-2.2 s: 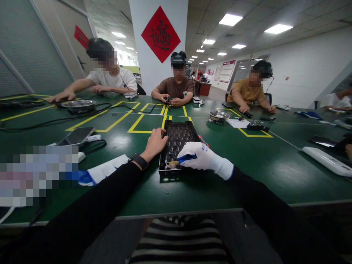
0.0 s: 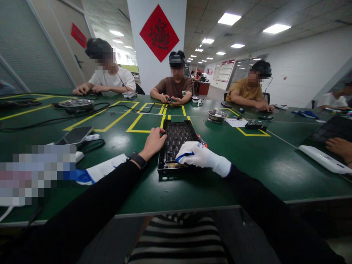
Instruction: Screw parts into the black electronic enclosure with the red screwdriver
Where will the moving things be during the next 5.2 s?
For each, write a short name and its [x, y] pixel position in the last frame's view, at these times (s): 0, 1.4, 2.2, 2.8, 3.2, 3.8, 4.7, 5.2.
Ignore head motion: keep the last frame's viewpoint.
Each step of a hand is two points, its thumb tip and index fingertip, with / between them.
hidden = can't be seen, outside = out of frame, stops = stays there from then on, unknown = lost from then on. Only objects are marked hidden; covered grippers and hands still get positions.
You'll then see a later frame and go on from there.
left hand: [165, 135]/[165, 133] [165, 136]/[165, 133] [165, 135]/[165, 133] [165, 135]/[165, 133] [165, 135]/[165, 133] [165, 135]/[165, 133] [181, 149]/[180, 146] [180, 154]/[180, 147]
right hand: [180, 162]/[177, 162] [180, 161]/[178, 162] [180, 162]/[178, 163] [180, 163]/[178, 163] [180, 165]/[177, 164] [190, 144]/[175, 149] [205, 133]/[197, 129] [207, 141]/[199, 137]

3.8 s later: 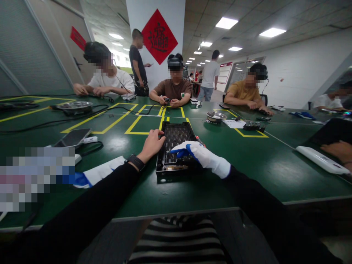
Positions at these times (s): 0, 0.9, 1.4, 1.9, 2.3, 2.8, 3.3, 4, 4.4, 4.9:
left hand: [164, 137]/[163, 134] [180, 151]/[178, 148] [179, 156]/[179, 149] [179, 152]/[180, 149] [170, 137]/[171, 138] [168, 137]/[169, 140] [172, 139]/[173, 139] [174, 138]/[175, 139] stops
right hand: [188, 146]/[174, 151] [204, 135]/[195, 131] [205, 142]/[197, 139] [206, 141]/[200, 139] [199, 133]/[198, 129] [172, 148]/[172, 147] [175, 142]/[173, 142] [178, 135]/[177, 134] [178, 137]/[176, 134] [182, 126]/[180, 125]

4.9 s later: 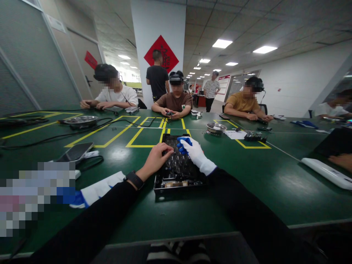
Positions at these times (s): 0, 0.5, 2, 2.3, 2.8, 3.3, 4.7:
red and black screwdriver: [202, 150] [202, 150] [202, 150] [202, 150] [202, 150] [202, 150] [210, 148]
left hand: [173, 151]/[174, 152] [173, 150]/[172, 154] [162, 148]/[161, 149] stops
right hand: [181, 140]/[179, 139] [175, 154]/[175, 151] [168, 176]/[165, 176] [167, 179]/[164, 179] [164, 184]/[163, 180] [165, 183]/[163, 178] [205, 147]/[206, 140]

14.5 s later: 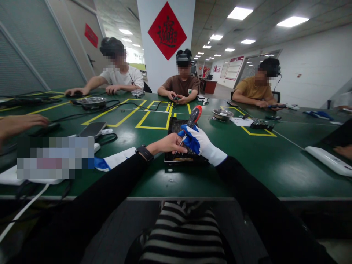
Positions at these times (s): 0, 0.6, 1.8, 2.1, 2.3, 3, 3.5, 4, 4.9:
right hand: [186, 127]/[184, 128] [187, 127]/[183, 124] [188, 126]/[183, 124] [187, 126]/[186, 127] [190, 124]/[183, 124] [187, 125]/[187, 128] [188, 126]/[182, 126] [191, 123]/[182, 124] [191, 122]/[182, 122]

